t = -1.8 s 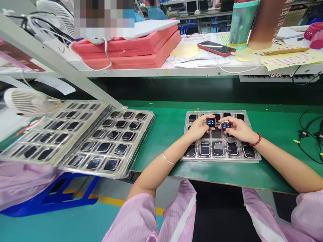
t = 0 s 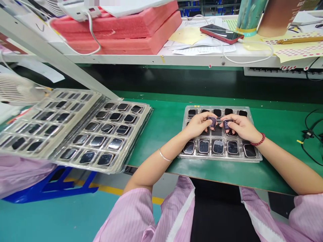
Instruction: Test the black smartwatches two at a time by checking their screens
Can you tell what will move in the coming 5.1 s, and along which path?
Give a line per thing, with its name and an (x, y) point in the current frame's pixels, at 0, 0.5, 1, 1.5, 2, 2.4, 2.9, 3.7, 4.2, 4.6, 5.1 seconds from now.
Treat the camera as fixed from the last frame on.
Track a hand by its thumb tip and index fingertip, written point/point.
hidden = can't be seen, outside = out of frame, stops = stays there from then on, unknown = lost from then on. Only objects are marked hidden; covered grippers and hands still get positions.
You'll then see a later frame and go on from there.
left hand: (213, 121)/(217, 118) (214, 122)/(218, 118) (214, 124)/(216, 116) (214, 124)/(216, 115) (212, 126)/(216, 114) (210, 126)/(215, 111) (213, 125)/(216, 112) (215, 124)/(216, 114) (218, 122)/(215, 119) (216, 117)/(215, 119) (216, 123)/(216, 116)

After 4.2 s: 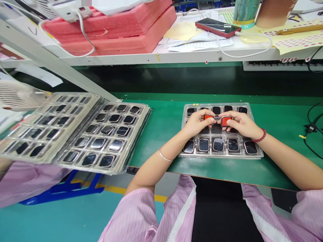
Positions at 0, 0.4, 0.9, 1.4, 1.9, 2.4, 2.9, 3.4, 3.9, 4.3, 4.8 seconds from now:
black smartwatch: (209, 119) (210, 121) (209, 118) (209, 117) (210, 116) (211, 117) (210, 115) (208, 117) (208, 113) (204, 106) (211, 114)
black smartwatch: (227, 122) (229, 123) (228, 121) (227, 121) (228, 121) (228, 121) (227, 121) (226, 121) (227, 115) (234, 109) (229, 117)
left hand: (217, 120)/(214, 116) (215, 115)/(215, 116) (215, 121)/(215, 114) (213, 123)/(214, 112) (213, 122)/(216, 111) (213, 122)/(217, 109) (213, 123)/(216, 109) (213, 121)/(213, 113) (214, 123)/(211, 104) (199, 99)/(213, 110) (214, 123)/(215, 109)
right hand: (223, 122)/(217, 118) (223, 122)/(221, 122) (224, 125)/(221, 118) (224, 127)/(220, 117) (225, 125)/(221, 119) (226, 126)/(221, 118) (226, 127)/(220, 118) (225, 126)/(218, 117) (224, 125)/(222, 107) (240, 100)/(225, 115) (224, 125)/(222, 113)

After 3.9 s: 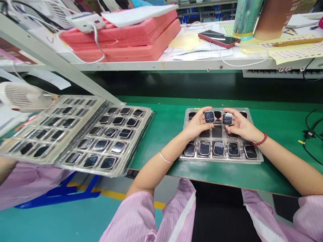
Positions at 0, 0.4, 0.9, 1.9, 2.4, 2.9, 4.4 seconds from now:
black smartwatch: (209, 117) (205, 110) (212, 118) (212, 122) (211, 123) (212, 121) (234, 187)
black smartwatch: (228, 119) (235, 113) (229, 122) (229, 125) (229, 125) (229, 125) (241, 125)
left hand: (215, 127)/(212, 109) (200, 104)/(214, 114) (215, 126)/(216, 113) (214, 126)/(218, 116) (216, 122)/(218, 118) (215, 125)/(217, 116) (231, 195)/(248, 169)
right hand: (225, 129)/(222, 111) (240, 105)/(225, 119) (225, 129)/(222, 118) (225, 130)/(221, 124) (226, 128)/(221, 123) (225, 130)/(221, 123) (251, 121)/(231, 113)

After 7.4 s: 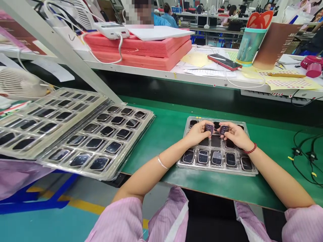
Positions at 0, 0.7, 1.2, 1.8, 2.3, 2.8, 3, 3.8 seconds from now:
black smartwatch: (209, 129) (218, 127) (219, 129) (219, 130) (211, 128) stops
left hand: (211, 135)/(213, 126) (215, 129)/(217, 121) (217, 133)/(215, 123) (217, 134)/(215, 125) (212, 134)/(214, 123) (211, 130)/(214, 120) (212, 128)/(214, 119) (213, 129)/(212, 121)

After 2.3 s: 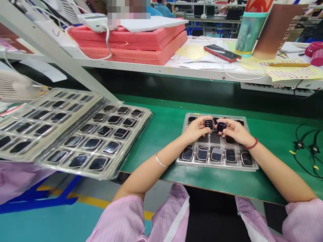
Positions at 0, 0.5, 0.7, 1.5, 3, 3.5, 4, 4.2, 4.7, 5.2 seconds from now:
black smartwatch: (209, 124) (210, 123) (210, 123) (210, 125) (202, 139) stops
black smartwatch: (222, 126) (222, 128) (223, 125) (224, 128) (213, 136) stops
black smartwatch: (230, 140) (230, 140) (230, 140) (230, 140) (230, 140) (230, 140) (230, 140) (231, 138) (215, 114) (209, 124)
black smartwatch: (243, 140) (243, 140) (243, 140) (243, 140) (243, 140) (243, 140) (243, 140) (244, 139) (228, 117) (220, 126)
left hand: (211, 130)/(213, 118) (209, 126)/(213, 116) (211, 124)/(212, 114) (212, 125)/(211, 117) (206, 133)/(207, 133) (186, 124)/(188, 121) (231, 140)/(228, 135) (232, 138)/(232, 134) (216, 116)/(216, 107) (210, 124)/(210, 118)
right hand: (221, 131)/(216, 122) (222, 132)/(216, 122) (224, 128)/(218, 119) (221, 127)/(218, 125) (237, 134)/(236, 136) (214, 137)/(205, 137) (242, 140)/(243, 137) (242, 142)/(245, 138) (227, 117)/(225, 111) (221, 129)/(215, 121)

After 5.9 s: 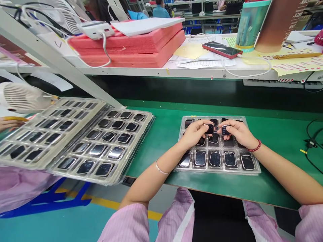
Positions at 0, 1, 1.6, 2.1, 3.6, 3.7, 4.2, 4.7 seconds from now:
left hand: (211, 126)/(213, 124) (213, 130)/(212, 125) (211, 131)/(212, 125) (210, 132)/(210, 122) (209, 133)/(212, 122) (210, 133)/(212, 121) (210, 129)/(213, 125) (210, 130)/(213, 125)
right hand: (222, 128)/(219, 127) (220, 132)/(216, 128) (221, 133)/(216, 130) (223, 136)/(215, 127) (222, 135)/(217, 124) (223, 136)/(217, 124) (221, 132)/(216, 129) (221, 132)/(216, 129)

